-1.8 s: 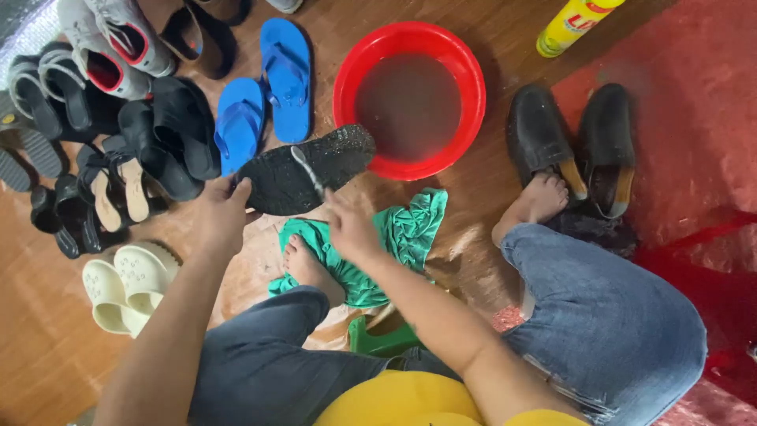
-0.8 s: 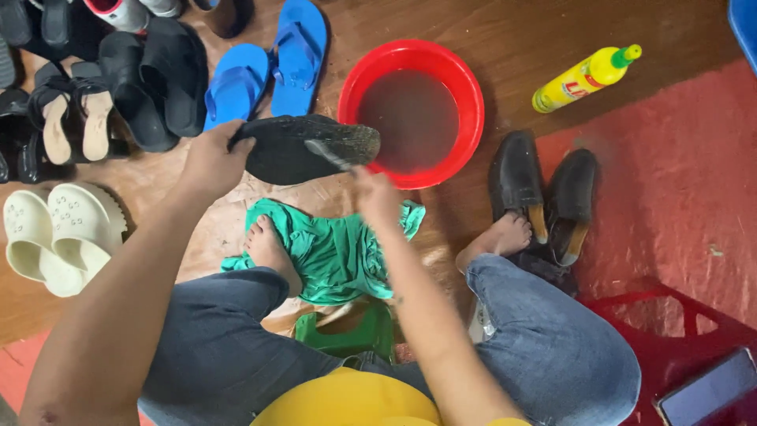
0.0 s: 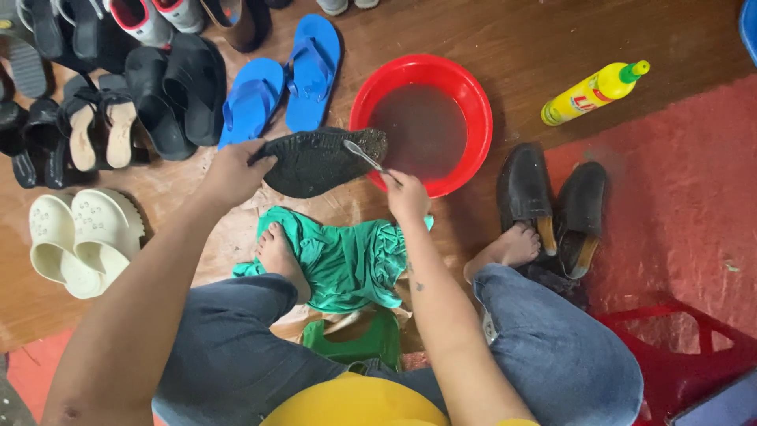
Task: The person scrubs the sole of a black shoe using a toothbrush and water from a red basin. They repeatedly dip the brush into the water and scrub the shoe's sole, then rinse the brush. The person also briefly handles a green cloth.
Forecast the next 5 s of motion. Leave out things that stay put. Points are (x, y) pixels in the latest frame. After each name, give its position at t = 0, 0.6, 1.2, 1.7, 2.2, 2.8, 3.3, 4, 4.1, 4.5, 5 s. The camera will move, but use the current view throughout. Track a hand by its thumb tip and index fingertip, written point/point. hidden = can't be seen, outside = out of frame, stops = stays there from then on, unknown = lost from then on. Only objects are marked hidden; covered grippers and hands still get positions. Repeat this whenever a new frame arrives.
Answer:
white toothbrush: (369, 160) (335, 163) (320, 165) (367, 160) (395, 158) (371, 165) (357, 168) (347, 172) (361, 174) (352, 177) (374, 176)
left hand: (267, 161)/(265, 147) (259, 164)/(252, 159) (259, 163)/(253, 158) (262, 163)/(257, 158) (260, 160)/(254, 156) (266, 158)/(257, 159) (268, 148)/(266, 153) (274, 148)/(272, 155) (274, 148)/(275, 156) (278, 149)/(276, 156) (280, 153)/(280, 152)
right hand: (383, 174)/(388, 172) (338, 193)/(338, 183) (337, 207)/(333, 175) (378, 195)/(375, 170) (400, 181)/(397, 169) (373, 194)/(372, 181) (366, 203)/(361, 185) (357, 207)/(358, 186) (368, 208)/(371, 188) (358, 213)/(360, 190) (376, 213)/(382, 184)

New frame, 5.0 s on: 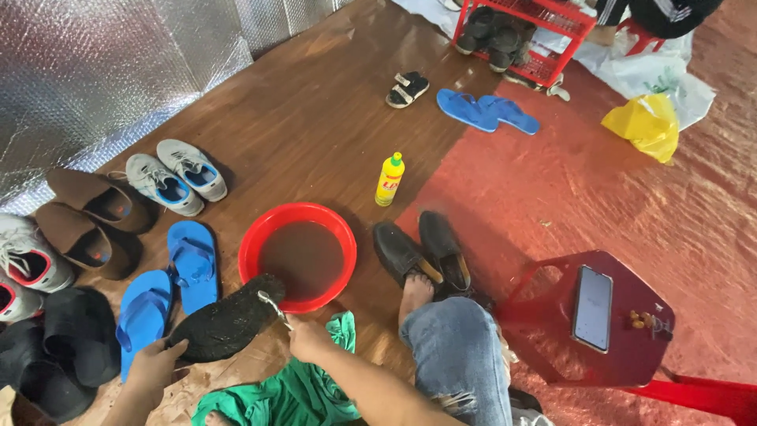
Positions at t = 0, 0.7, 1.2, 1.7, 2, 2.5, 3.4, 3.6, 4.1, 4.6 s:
white toothbrush: (274, 308) (271, 301) (233, 330) (267, 299) (272, 294) (251, 309) (269, 301) (262, 298) (262, 290) (265, 300)
left hand: (184, 338)/(184, 338) (172, 356)/(166, 349) (170, 356)/(160, 348) (177, 353)/(162, 345) (175, 354)/(164, 345) (174, 353)/(165, 343) (171, 348)/(163, 341) (172, 347)/(163, 341) stops
right hand: (291, 334)/(285, 310) (290, 327)/(282, 310) (262, 354)/(250, 334) (284, 322)/(277, 311) (291, 324)/(282, 308) (272, 333)/(264, 316) (280, 331)/(276, 315) (278, 323)/(272, 307) (273, 307)/(272, 298) (279, 323)/(278, 313)

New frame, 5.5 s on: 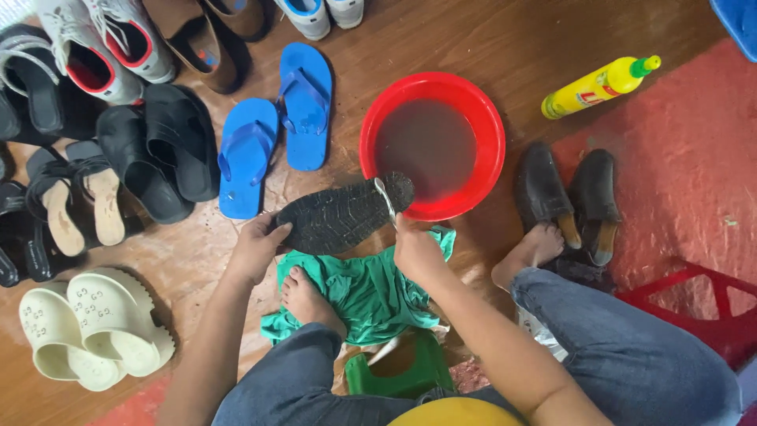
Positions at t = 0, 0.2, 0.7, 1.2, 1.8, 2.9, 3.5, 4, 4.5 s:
black sandal: (342, 213) (344, 214) (343, 213) (344, 212) (343, 213) (339, 196) stops
white toothbrush: (387, 199) (388, 185) (379, 209) (379, 201) (386, 191) (372, 186) (417, 159) (381, 192) (377, 190)
right hand: (402, 239)/(402, 219) (398, 222)/(399, 199) (397, 251)/(394, 225) (394, 243)/(388, 216) (409, 225)/(402, 203) (383, 224)/(380, 205) (429, 192)/(426, 175) (397, 229)/(393, 202) (391, 229)/(383, 207)

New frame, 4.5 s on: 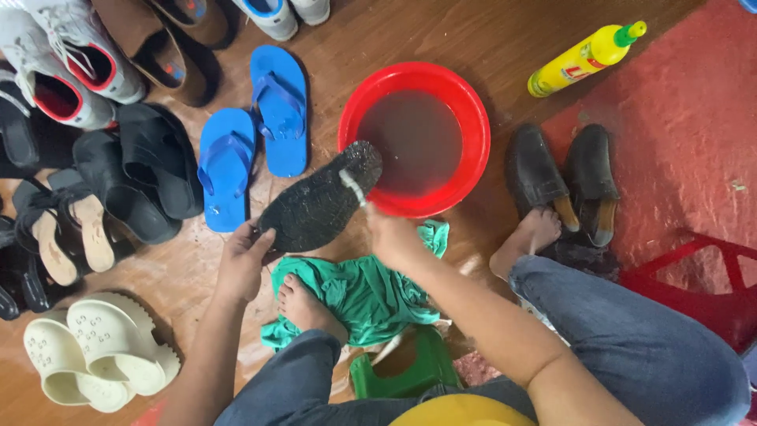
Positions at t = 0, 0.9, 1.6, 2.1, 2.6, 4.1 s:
white toothbrush: (356, 191) (355, 215) (370, 208) (417, 166) (377, 195) (360, 199)
right hand: (374, 229)/(365, 207) (379, 252)/(370, 224) (383, 246)/(381, 222) (416, 182)/(414, 182) (383, 234)/(385, 213) (379, 234)/(367, 209)

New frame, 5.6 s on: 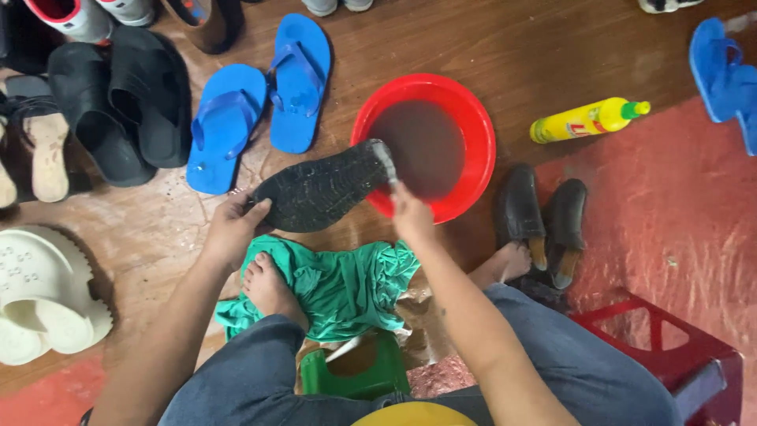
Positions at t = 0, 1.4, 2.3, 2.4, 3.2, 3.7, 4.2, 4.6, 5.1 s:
white toothbrush: (389, 167) (370, 195) (341, 189) (384, 165) (390, 180) (391, 180) (391, 173) (396, 169) (392, 174)
left hand: (267, 200)/(269, 191) (265, 203)/(266, 193) (265, 200)/(266, 191) (266, 201)/(267, 192) (265, 197)/(264, 187) (258, 196)/(259, 187) (256, 193)/(255, 185) (256, 183)/(253, 176) (255, 182)/(253, 175)
right hand: (396, 198)/(395, 182) (384, 229)/(381, 203) (379, 212)/(376, 189) (392, 196)/(391, 176) (397, 210)/(395, 196) (399, 207)/(397, 195) (400, 198)/(396, 185) (415, 192)/(407, 180) (418, 173)/(417, 165)

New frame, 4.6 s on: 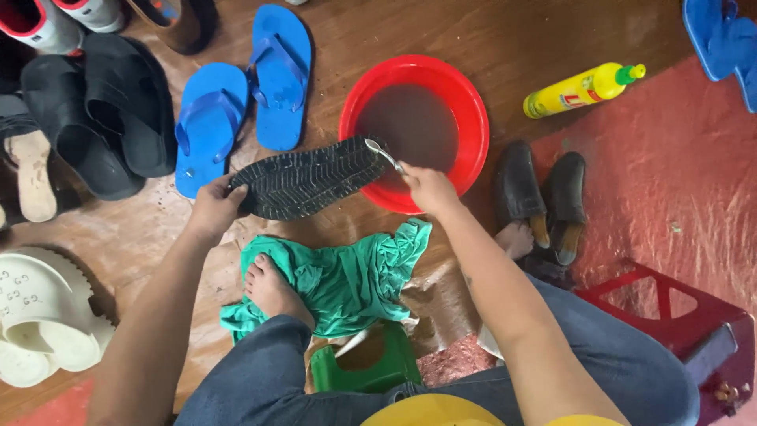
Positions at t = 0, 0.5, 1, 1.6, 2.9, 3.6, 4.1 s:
white toothbrush: (388, 156) (384, 162) (395, 146) (367, 151) (333, 158) (383, 146) (392, 150)
right hand: (409, 177)/(400, 166) (411, 158)/(408, 150) (421, 142)/(417, 137) (391, 150)/(396, 140) (357, 151)/(367, 143) (407, 145)/(416, 140) (415, 152)/(424, 147)

